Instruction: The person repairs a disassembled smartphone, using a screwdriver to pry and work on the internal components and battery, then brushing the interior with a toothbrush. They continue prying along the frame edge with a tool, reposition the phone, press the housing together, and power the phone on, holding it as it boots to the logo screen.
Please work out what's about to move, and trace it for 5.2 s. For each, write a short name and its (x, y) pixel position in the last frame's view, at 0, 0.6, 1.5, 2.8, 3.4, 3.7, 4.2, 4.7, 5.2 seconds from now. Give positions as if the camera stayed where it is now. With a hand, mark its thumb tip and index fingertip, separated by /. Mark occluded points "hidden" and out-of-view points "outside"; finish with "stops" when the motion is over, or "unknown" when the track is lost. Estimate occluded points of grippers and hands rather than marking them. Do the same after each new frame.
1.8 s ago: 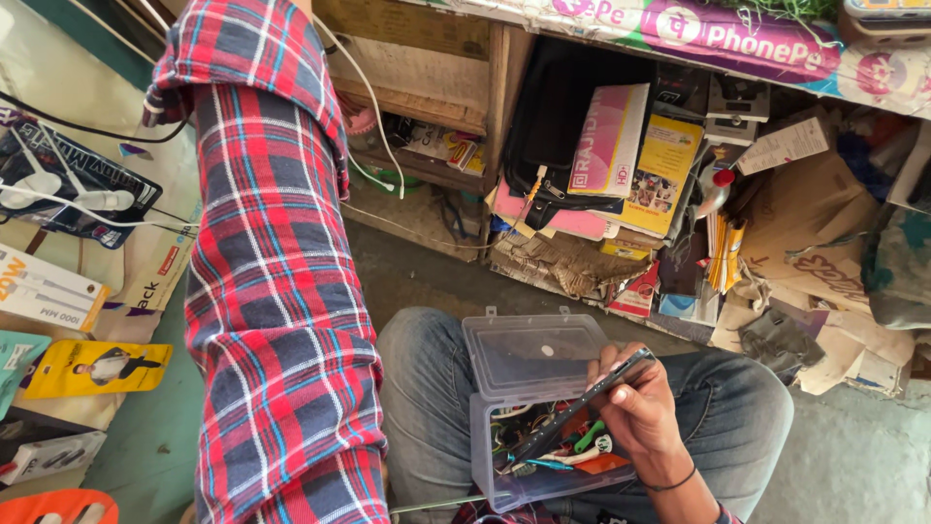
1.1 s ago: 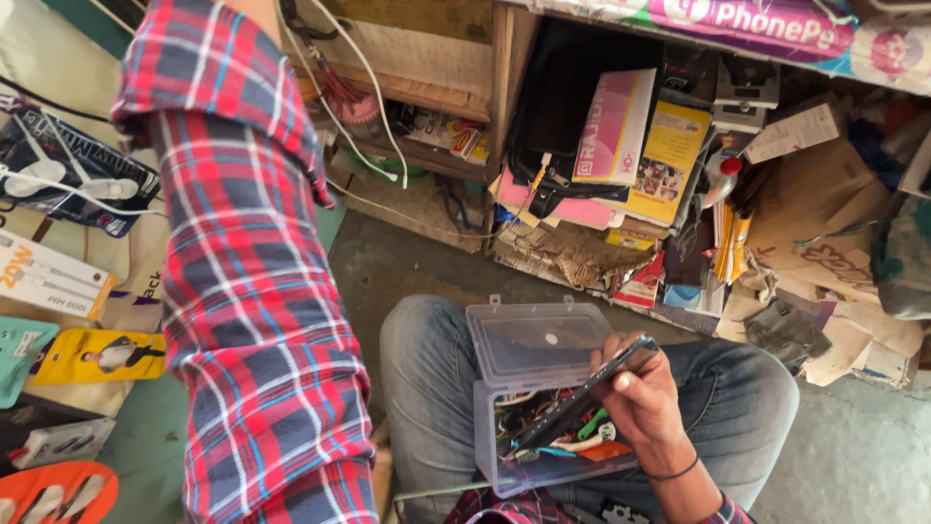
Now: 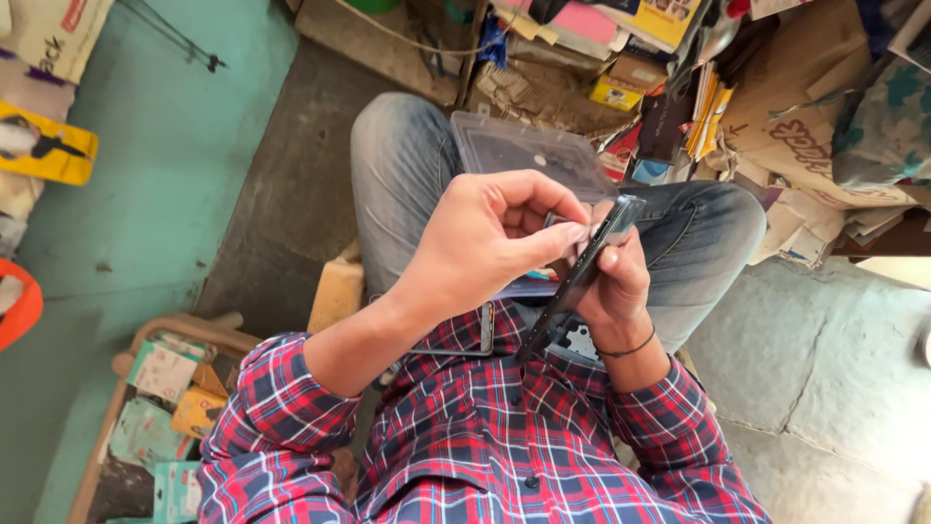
black smartphone without back cover: (582, 277) (585, 290) (584, 289) (586, 287) (598, 287) (607, 290) stops
small SIM tray with blue edge: (570, 224) (574, 242) hidden hidden (572, 239) (575, 245) (580, 253) (586, 255) (575, 256)
left hand: (573, 232)/(580, 220) (575, 245)/(581, 230) (564, 246)/(557, 241) (563, 245)/(558, 235) (562, 255)/(553, 245) (570, 257)/(563, 250) (570, 260)/(578, 250) (574, 258)/(587, 252) (576, 262)/(573, 255)
right hand: (610, 253)/(597, 240) (602, 270)/(597, 243) (589, 274)/(602, 240) (596, 268)/(602, 232) (601, 280)/(621, 240) (611, 286)/(630, 252) (618, 280)/(621, 250) (622, 281)/(619, 259) (617, 287)/(635, 256)

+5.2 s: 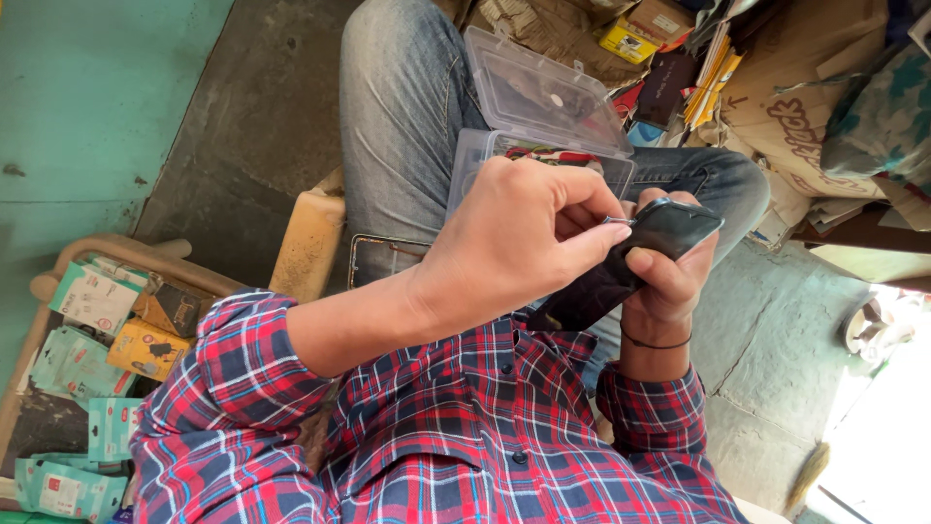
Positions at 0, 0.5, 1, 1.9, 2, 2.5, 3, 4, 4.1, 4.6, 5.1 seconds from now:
black smartphone without back cover: (623, 268) (634, 260) (662, 298) (674, 257) (672, 250) (661, 246) (639, 260) (623, 270) (619, 270) stops
small SIM tray with blue edge: (618, 221) (612, 237) (626, 258) (644, 249) (639, 244) (624, 235) (616, 228) (621, 232) hidden hidden hidden
left hand: (620, 229)/(615, 221) (622, 249)/(599, 238) (638, 266)/(608, 265) (654, 266)/(643, 251) (651, 262)/(640, 246) (637, 249)/(626, 238) (630, 236)/(611, 233) (613, 234)/(597, 232) (612, 233)/(592, 231) (612, 225)/(593, 223) (614, 226)/(597, 222)
right hand: (641, 259)/(661, 226) (640, 268)/(651, 241) (673, 252)/(665, 261) (674, 260)/(660, 246) (673, 260)/(660, 244) (660, 258)/(663, 239) (651, 255)/(665, 231) (636, 262)/(660, 234) (634, 262)/(658, 233) (633, 255)/(648, 225) (637, 253)/(652, 213)

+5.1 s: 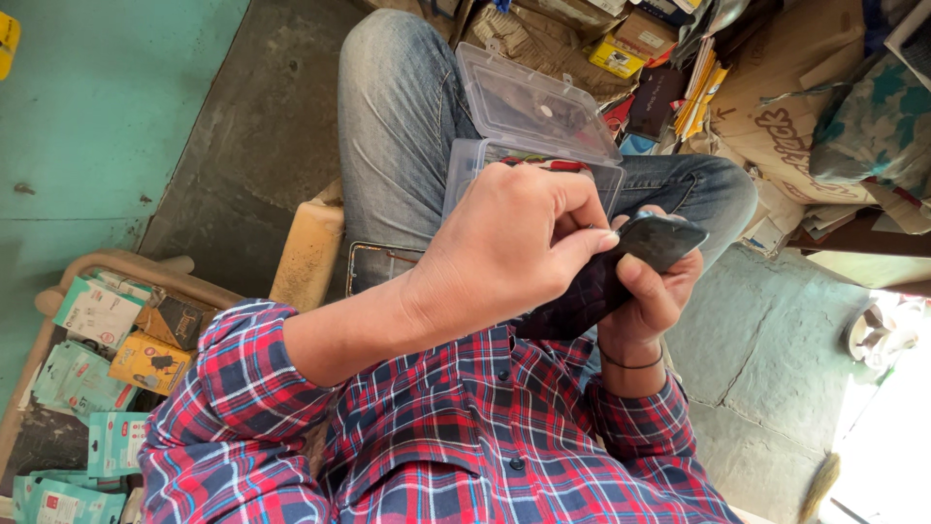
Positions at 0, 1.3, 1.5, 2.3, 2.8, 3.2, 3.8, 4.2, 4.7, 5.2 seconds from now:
black smartphone without back cover: (610, 277) (529, 242) (516, 245) (507, 225) (496, 216) (481, 229) (483, 249) (484, 253) (460, 286) (462, 288)
small SIM tray with blue edge: hidden hidden hidden hidden (580, 290) (581, 306) (592, 340) (594, 344) (592, 371) (590, 372)
left hand: (609, 239)/(593, 235) (508, 254)/(474, 165) (528, 273)/(534, 231) (546, 279)/(528, 242) (546, 279)/(505, 208) (542, 301)/(494, 227) (550, 321)/(497, 246) (543, 323)/(488, 244) (542, 349)/(478, 269) (543, 354)/(479, 270)
right hand: (632, 263)/(646, 224) (561, 277)/(589, 271) (540, 281)/(569, 273) (532, 313)/(581, 280) (584, 302)/(616, 279) (580, 318)/(614, 310) (583, 350)/(626, 336) (592, 353)/(638, 340) (580, 383)/(638, 366) (575, 385)/(638, 371)

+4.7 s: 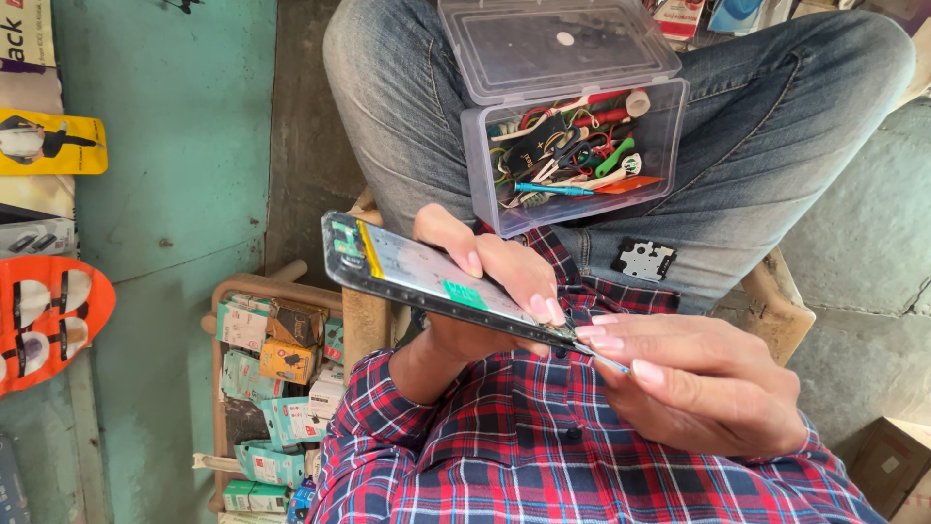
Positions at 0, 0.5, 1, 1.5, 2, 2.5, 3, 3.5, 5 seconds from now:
black smartphone without back cover: (448, 287) (451, 288) (453, 287) (469, 266) (468, 269) (447, 306) (444, 315) (448, 309) (472, 263)
small SIM tray with blue edge: (602, 358) (598, 361) (599, 356) (613, 313) (615, 326) (612, 374) (612, 384) (606, 373) (612, 328)
left hand: (543, 340)/(469, 263) (546, 345)/(470, 265) (556, 342)/(472, 267) (554, 320)/(478, 251) (555, 323)/(477, 255) (540, 369)/(467, 283) (537, 376)/(467, 290) (533, 359)/(470, 283) (567, 324)/(489, 251)
right hand: (600, 368)/(645, 354) (594, 370)/(642, 362) (593, 361)/(640, 358) (613, 326)/(656, 306) (610, 335)/(661, 315) (602, 377)/(662, 366) (597, 381)/(661, 379) (590, 373)/(650, 374) (600, 338)/(643, 322)

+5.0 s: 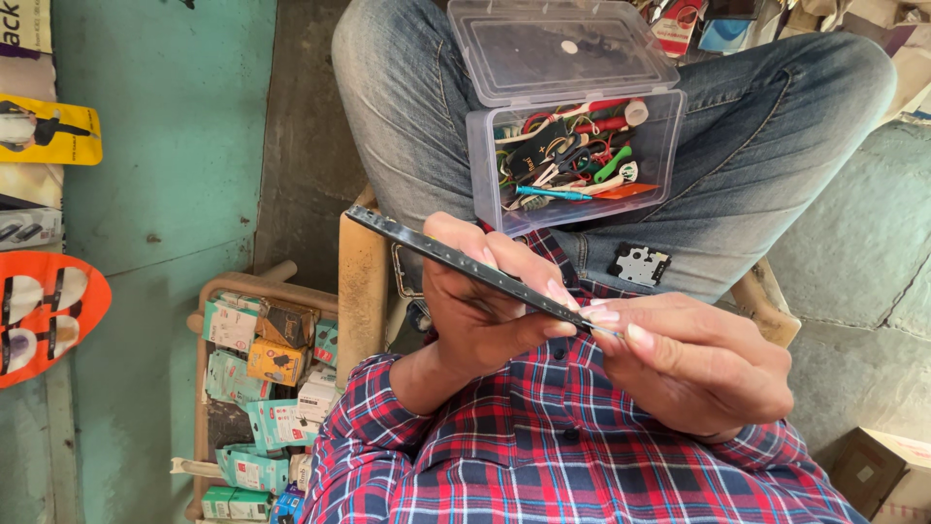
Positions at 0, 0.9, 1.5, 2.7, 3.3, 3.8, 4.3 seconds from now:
black smartphone without back cover: (468, 268) (468, 232) (483, 246) (448, 293) (447, 292) (457, 273) (471, 244)
small SIM tray with blue edge: (605, 332) (606, 292) (623, 317) (602, 376) (588, 363) (592, 336) (605, 306)
left hand: (561, 328)/(485, 256) (566, 295)/(506, 227) (557, 310)/(498, 244) (535, 361)/(468, 272) (547, 347)/(467, 272) (550, 323)/(473, 255) (563, 300)/(530, 257)
right hand: (594, 341)/(635, 326) (610, 301)/(643, 290) (616, 320)/(667, 313) (595, 374)/(649, 368) (569, 358)/(621, 362) (583, 339)/(613, 327) (600, 303)/(635, 298)

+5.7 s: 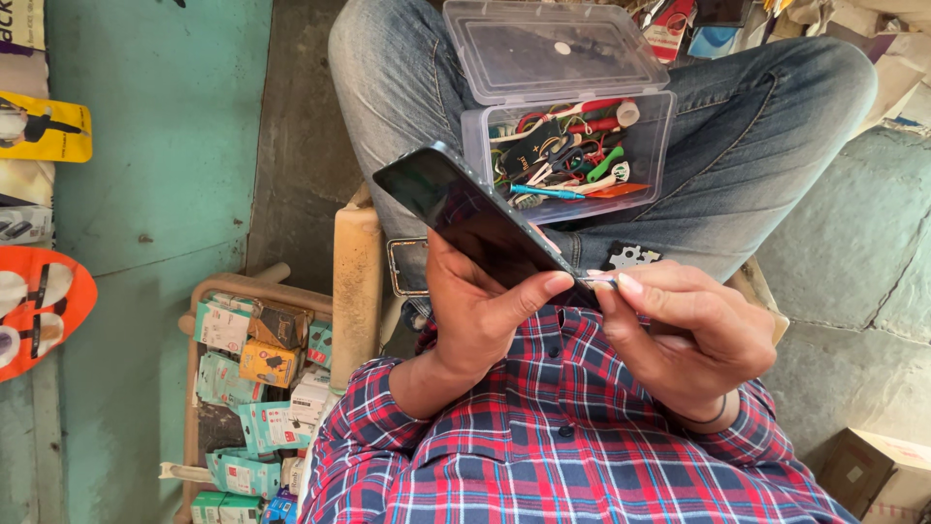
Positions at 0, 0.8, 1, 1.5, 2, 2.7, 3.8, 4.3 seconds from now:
black smartphone without back cover: (480, 229) (467, 235) (472, 241) (475, 265) (479, 405) (555, 369) (559, 363) (560, 371)
small SIM tray with blue edge: (599, 281) (592, 297) (594, 299) (626, 314) (636, 298) (611, 286) stops
left hand: (559, 282)/(498, 217) (558, 297)/(507, 241) (555, 301)/(503, 240) (546, 319)/(481, 255) (499, 381)/(463, 359) (547, 378)/(538, 389) (554, 382)/(551, 387) (562, 381)/(554, 393)
right hand: (608, 287)/(632, 281) (597, 300)/(627, 289) (597, 306)/(629, 294) (626, 317)/(672, 308) (635, 309)/(673, 300) (619, 296)/(650, 273) (609, 298)/(643, 283) (612, 307)/(645, 287)

